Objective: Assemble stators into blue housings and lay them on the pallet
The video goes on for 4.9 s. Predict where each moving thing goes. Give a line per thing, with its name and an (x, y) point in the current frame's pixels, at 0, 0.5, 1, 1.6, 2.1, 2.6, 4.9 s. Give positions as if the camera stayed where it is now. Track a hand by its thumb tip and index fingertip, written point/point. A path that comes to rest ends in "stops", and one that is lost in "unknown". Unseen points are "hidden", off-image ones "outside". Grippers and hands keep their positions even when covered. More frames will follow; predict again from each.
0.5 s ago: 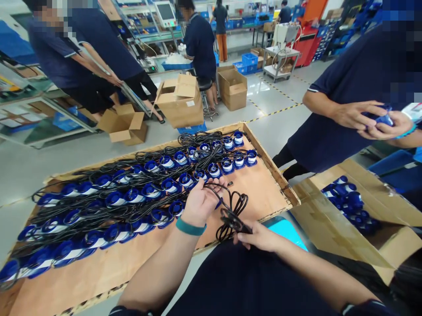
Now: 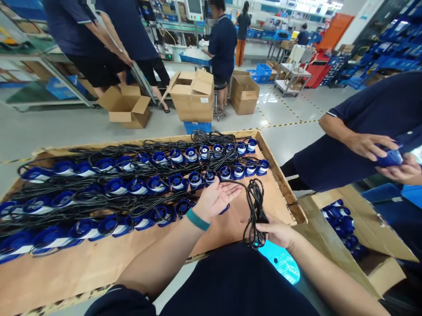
pair of blue housings with black cables: (231, 205) (213, 203) (214, 201) (214, 206) (215, 207) (221, 204) hidden
left hand: (218, 177)/(233, 180) (224, 223)/(226, 197) (227, 207)/(229, 195) (225, 220)/(223, 203) (222, 210)/(224, 199) (230, 205)/(229, 193) unknown
right hand: (256, 225)/(252, 222) (276, 185)/(276, 183) (242, 177)/(233, 177) (218, 188)/(210, 191) (217, 191)/(215, 191) (262, 206)/(258, 197) outside

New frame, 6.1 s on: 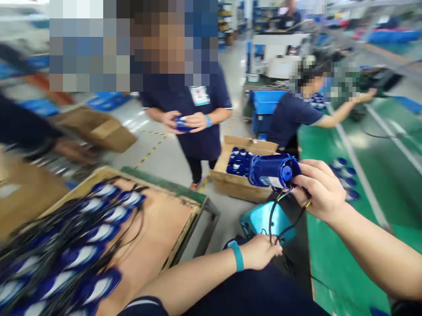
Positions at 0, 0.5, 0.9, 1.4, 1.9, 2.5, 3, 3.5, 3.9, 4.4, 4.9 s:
pair of blue housings with black cables: (274, 172) (123, 251) (105, 265) (110, 249) (104, 249) (121, 242) (117, 252) (113, 261) (132, 245) stops
left hand: (283, 248)/(281, 259) outside outside (9, 255)/(5, 259) outside (92, 256)/(58, 251) (87, 242)/(88, 239) (90, 254)/(74, 250) (66, 292)/(26, 290) unknown
right hand: (287, 189)/(286, 184) (87, 276)/(97, 265) (72, 286)/(66, 286) (102, 221)/(108, 248) (18, 235)/(46, 225) outside (30, 282)/(36, 284) (29, 279)/(20, 274) (125, 256)/(124, 242) unknown

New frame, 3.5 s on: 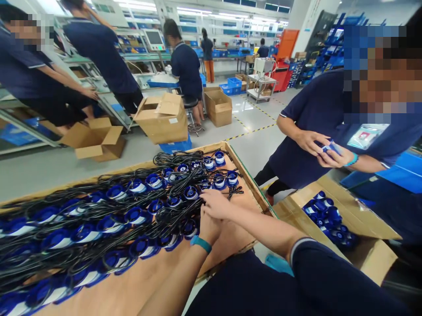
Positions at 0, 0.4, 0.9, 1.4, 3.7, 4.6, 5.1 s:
pair of blue housings with black cables: (208, 219) (217, 217) stops
left hand: (225, 217)/(219, 205) (210, 235)/(197, 212) outside outside unknown
right hand: (204, 208)/(201, 200) (238, 239)/(238, 224) unknown

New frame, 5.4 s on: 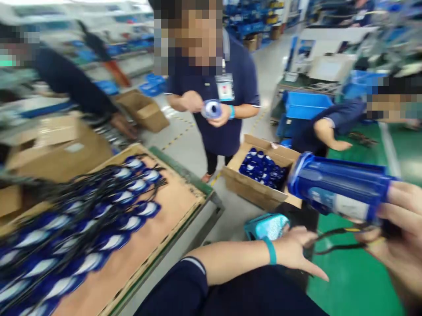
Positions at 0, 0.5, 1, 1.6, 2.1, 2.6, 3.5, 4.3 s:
pair of blue housings with black cables: (278, 202) (83, 193) (90, 206) (110, 185) (94, 173) (122, 173) (68, 169) (121, 187)
left hand: (331, 286)/(321, 242) (103, 274)/(132, 299) (59, 241)/(100, 246) (123, 180)/(135, 189) (109, 162)/(107, 161) (140, 189)/(130, 182) unknown

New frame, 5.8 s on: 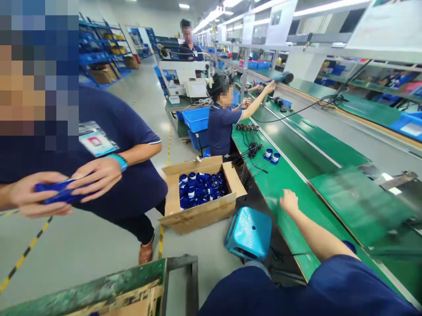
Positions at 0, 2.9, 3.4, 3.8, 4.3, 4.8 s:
right hand: (282, 197)/(281, 190) outside/(271, 310) unknown

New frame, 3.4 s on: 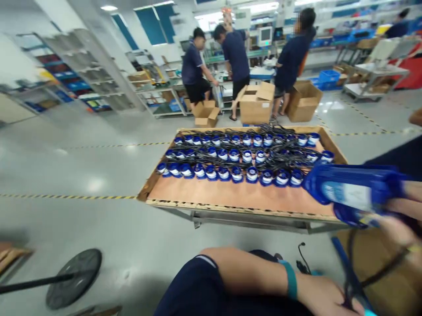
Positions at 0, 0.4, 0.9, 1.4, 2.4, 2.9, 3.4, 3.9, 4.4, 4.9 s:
pair of blue housings with black cables: (353, 193) (150, 191) (121, 182) (112, 165) (122, 178) (135, 186) (135, 187) (141, 186) (146, 179) (152, 177)

